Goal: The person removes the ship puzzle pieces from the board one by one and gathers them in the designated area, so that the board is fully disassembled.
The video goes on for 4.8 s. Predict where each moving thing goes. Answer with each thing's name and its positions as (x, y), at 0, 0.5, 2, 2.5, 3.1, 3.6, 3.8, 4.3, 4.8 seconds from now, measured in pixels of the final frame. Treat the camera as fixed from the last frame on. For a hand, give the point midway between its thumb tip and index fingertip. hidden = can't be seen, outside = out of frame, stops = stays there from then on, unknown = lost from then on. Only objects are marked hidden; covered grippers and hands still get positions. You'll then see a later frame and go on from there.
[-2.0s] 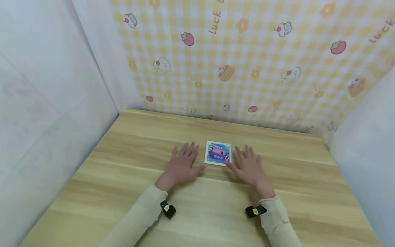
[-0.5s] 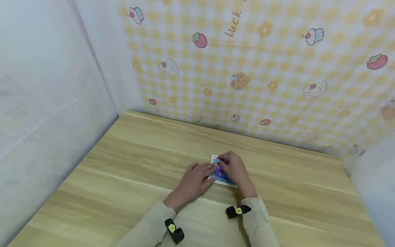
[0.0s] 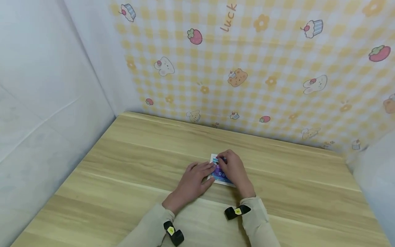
blue and white striped corner puzzle piece: (215, 161) (216, 160) (217, 160) (217, 160) (227, 155) (252, 168) (254, 171) stops
right hand: (216, 160) (216, 158) (218, 158) (218, 157) (229, 153) (253, 165) (256, 169) stops

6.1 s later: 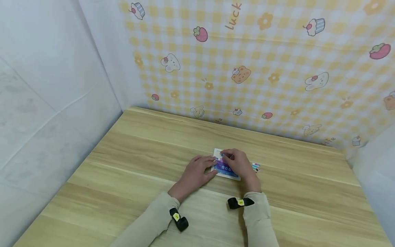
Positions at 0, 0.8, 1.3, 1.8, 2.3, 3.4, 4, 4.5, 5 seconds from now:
blue puzzle piece with ship windows: (225, 155) (227, 154) (228, 154) (228, 154) (228, 154) (238, 153) (271, 166) (273, 169) (272, 170)
right hand: (221, 156) (221, 156) (224, 154) (228, 152) (230, 153) (240, 151) (274, 163) (275, 168) (274, 168)

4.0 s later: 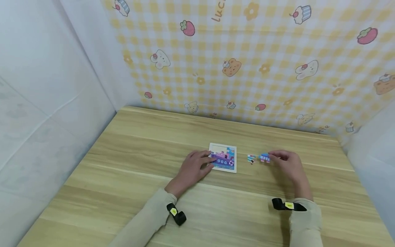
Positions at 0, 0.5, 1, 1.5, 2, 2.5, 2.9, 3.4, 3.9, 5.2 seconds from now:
right hand: (268, 155) (270, 160) (269, 160) (270, 159) (265, 155) (233, 150) (225, 154) (225, 154) (226, 154) (229, 148)

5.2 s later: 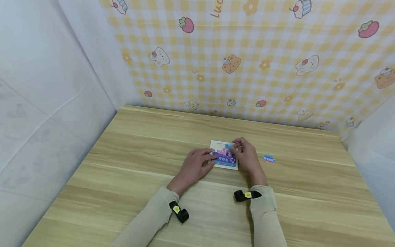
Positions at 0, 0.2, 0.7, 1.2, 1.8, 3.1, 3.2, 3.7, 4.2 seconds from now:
light blue sky corner puzzle piece: (230, 147) (228, 148) (240, 147) (284, 156) (286, 162) stops
right hand: (230, 146) (230, 146) (242, 145) (287, 153) (289, 161) (290, 160) (291, 159) (294, 154) (250, 144)

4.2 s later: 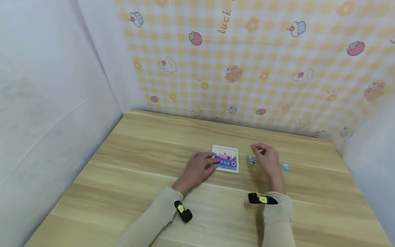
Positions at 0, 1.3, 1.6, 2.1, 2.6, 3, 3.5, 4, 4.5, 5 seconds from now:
purple ship bow puzzle piece: (217, 156) (217, 156) (218, 155) (218, 154) (218, 155) (218, 155) (218, 154) (219, 153) (239, 157) (252, 170)
left hand: (216, 165) (213, 159) stops
right hand: (251, 147) (216, 155) (214, 155) (215, 154) (218, 153) (218, 153) (218, 152) (219, 151) (239, 155) (253, 168)

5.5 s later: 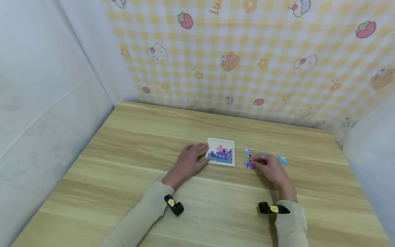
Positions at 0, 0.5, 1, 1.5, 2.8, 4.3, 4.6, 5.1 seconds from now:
right hand: (249, 162) (250, 162) (250, 162) (251, 162) (218, 148) (219, 148) stops

